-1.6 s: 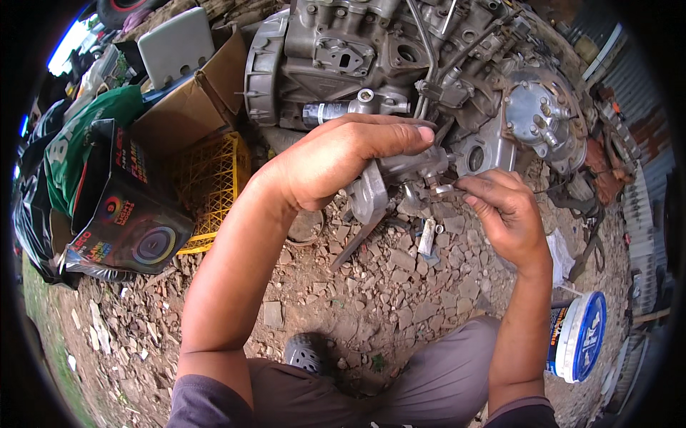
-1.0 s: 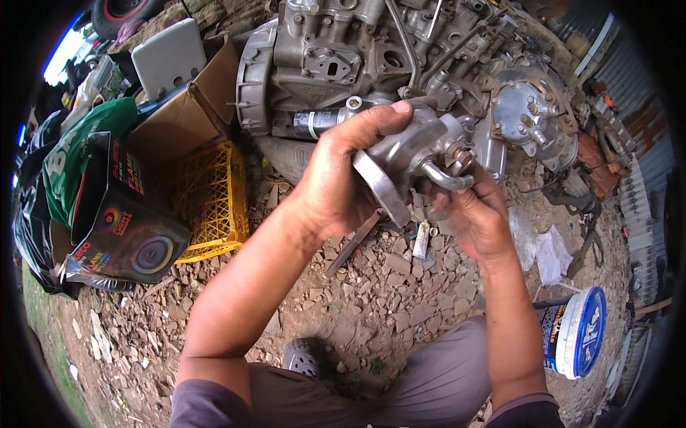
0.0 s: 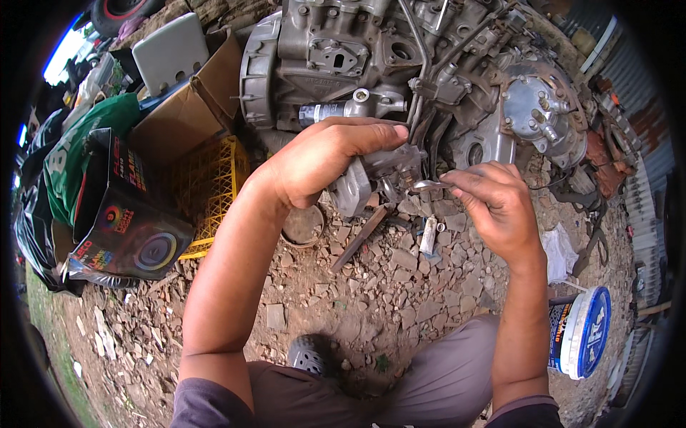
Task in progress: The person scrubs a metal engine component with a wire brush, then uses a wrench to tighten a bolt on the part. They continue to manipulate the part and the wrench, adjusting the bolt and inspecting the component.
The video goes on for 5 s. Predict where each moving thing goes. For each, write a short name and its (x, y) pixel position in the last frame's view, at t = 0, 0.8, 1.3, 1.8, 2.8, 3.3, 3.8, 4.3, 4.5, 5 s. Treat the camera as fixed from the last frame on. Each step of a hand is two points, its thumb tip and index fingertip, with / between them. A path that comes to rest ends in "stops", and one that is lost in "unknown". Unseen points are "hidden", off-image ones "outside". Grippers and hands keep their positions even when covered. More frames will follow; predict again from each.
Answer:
round silver metal filter housing with pipes: (379, 171) (374, 170) (388, 145) (393, 132) (395, 147) (393, 142) (372, 126) (378, 108) (397, 122) (364, 105)
steel open-end wrench: (452, 186) (447, 190) (463, 181) (455, 180) (459, 188) (456, 186) (445, 183) (442, 165) (426, 179) (441, 196)
left hand: (393, 128)/(401, 139) (388, 125)/(400, 149) (330, 129)/(383, 102) (356, 78)/(391, 103) (407, 110)/(392, 123) (404, 106)/(394, 119) (363, 105)/(375, 96) (353, 76)/(363, 71) (371, 97)/(380, 90) (345, 71)/(358, 68)
right hand: (462, 193)/(449, 178) (456, 198)/(448, 185) (462, 185)/(457, 168) (454, 181)/(452, 165) (457, 191)/(450, 170) (451, 190)/(448, 168) (450, 197)/(450, 200) (445, 180)/(435, 195) (413, 195)/(396, 202) (445, 202)/(439, 195)

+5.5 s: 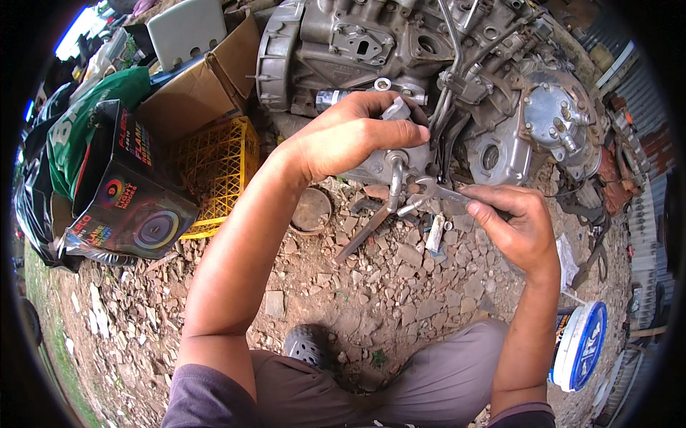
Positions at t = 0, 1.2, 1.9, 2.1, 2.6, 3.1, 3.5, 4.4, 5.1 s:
round silver metal filter housing with pipes: (394, 156) (411, 107) (419, 114) (386, 85) (391, 150) (399, 192) (399, 172) (426, 115) (449, 139)
steel open-end wrench: (465, 200) (468, 165) (453, 170) (446, 178) (466, 196) (448, 222) (447, 209) (478, 181) (501, 164)
left hand: (419, 136)/(416, 126) (396, 72)/(401, 70) (390, 87)/(402, 79) (349, 56)/(379, 54) (413, 124)/(412, 115) (433, 191)/(423, 169) (414, 179)/(426, 154) (431, 132)/(437, 89) (414, 177)/(442, 92)
right hand: (472, 207)/(468, 191) (471, 168)/(470, 167) (454, 175)/(441, 175) (448, 186)/(446, 181) (473, 201)/(469, 187) (458, 225)/(453, 209) (454, 210)/(454, 200) (476, 183)/(471, 174) (510, 157)/(475, 171)

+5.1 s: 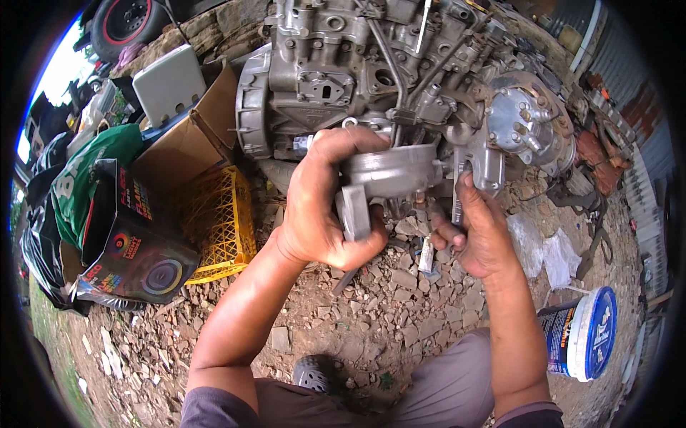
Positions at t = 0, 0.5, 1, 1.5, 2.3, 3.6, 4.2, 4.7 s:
round silver metal filter housing with pipes: (390, 178) (425, 200) (420, 203) (424, 196) (368, 165) (369, 190) (363, 186) (370, 165)
steel open-end wrench: (459, 184) (486, 175) (483, 174) (484, 171) (456, 199) (435, 222) (431, 214) (441, 206)
left hand: (369, 216)/(372, 140) (402, 217)/(435, 204) (400, 214)/(410, 173) (400, 214)/(411, 161) (359, 124)/(362, 137) (370, 150)/(367, 163) (358, 159)/(372, 160) (355, 159)/(366, 143)
right hand: (464, 176)/(435, 195) (475, 175)/(456, 168) (472, 174)/(453, 166) (477, 167)/(455, 166) (459, 202)/(452, 185) (439, 227)/(431, 209) (423, 220)/(433, 210) (431, 210)/(446, 208)

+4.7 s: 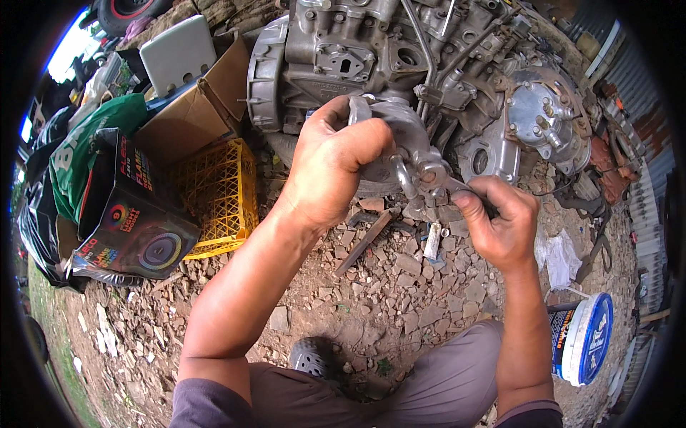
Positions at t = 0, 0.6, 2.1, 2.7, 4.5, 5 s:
round silver metal filter housing with pipes: (397, 139) (408, 127) (380, 178) (376, 175) (388, 143) (416, 132)
steel open-end wrench: (463, 190) (451, 194) (446, 212) (442, 212) (457, 183) (446, 185)
left hand: (382, 131)/(393, 116) (391, 120)/(390, 112) (388, 140)/(391, 145) (378, 140)/(385, 142) (364, 126)/(382, 127) (390, 127)/(391, 123)
right hand: (453, 193)/(468, 193) (463, 185)/(442, 194) (454, 215)/(447, 199) (449, 215)/(443, 201) (453, 184)/(465, 188) (443, 188)/(435, 182)

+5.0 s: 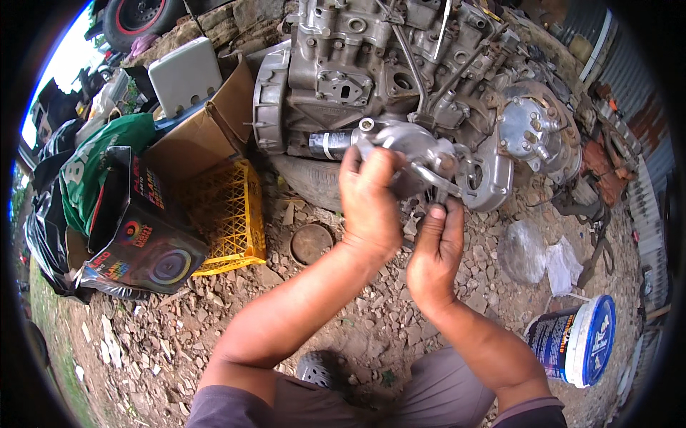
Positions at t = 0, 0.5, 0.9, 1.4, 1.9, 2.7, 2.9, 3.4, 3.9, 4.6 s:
round silver metal filter housing with pipes: (409, 156) (385, 147) (420, 178) (429, 167) (443, 190) (454, 190) (455, 188) (458, 186) (451, 184) (386, 151)
steel open-end wrench: (439, 203) (440, 201) (476, 204) (486, 205) (484, 199) (488, 203) (484, 207) (478, 215) (476, 214) (479, 206)
left hand: (386, 153)/(387, 149) (383, 178)/(355, 118) (414, 211)/(409, 162) (416, 197)/(411, 141) (415, 205)/(444, 178) (423, 203)/(453, 176) (428, 205)/(438, 147) (436, 206)/(436, 137) (428, 204)/(429, 133) (364, 130)/(388, 141)
right hand: (436, 207)/(429, 200) (441, 199)/(432, 199) (454, 196)/(439, 187) (463, 190)/(452, 179) (449, 197)/(443, 180) (454, 199)/(441, 187) (455, 202)/(441, 188) (458, 202)/(443, 192) (455, 201)/(441, 190) (486, 184)/(463, 173)

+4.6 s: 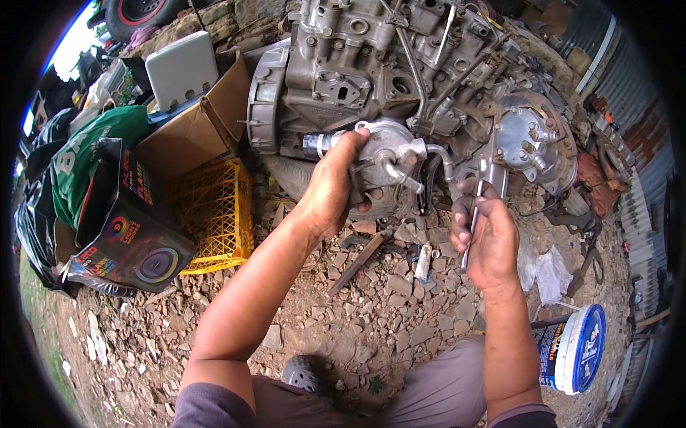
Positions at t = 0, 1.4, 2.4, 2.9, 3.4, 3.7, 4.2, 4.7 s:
round silver metal filter housing with pipes: (383, 155) (412, 171) (398, 178) (390, 165) (379, 161) (367, 167) (368, 168) (367, 174)
steel open-end wrench: (475, 214) (466, 214) (451, 218) (442, 219) (431, 210) (422, 209) stops
left hand: (362, 132)/(385, 145) (408, 177)/(384, 159) (404, 142)/(379, 147) (396, 146)/(379, 141) (379, 152)/(368, 139) (361, 156)/(362, 142) (363, 163)/(366, 155) (368, 177)/(369, 154)
right hand: (482, 192)/(459, 180) (470, 219)/(458, 195) (443, 224)/(450, 211) (439, 223)/(441, 213) (433, 213)/(432, 196) (426, 214)/(430, 207) (417, 211)/(431, 218) (414, 213)/(424, 219)

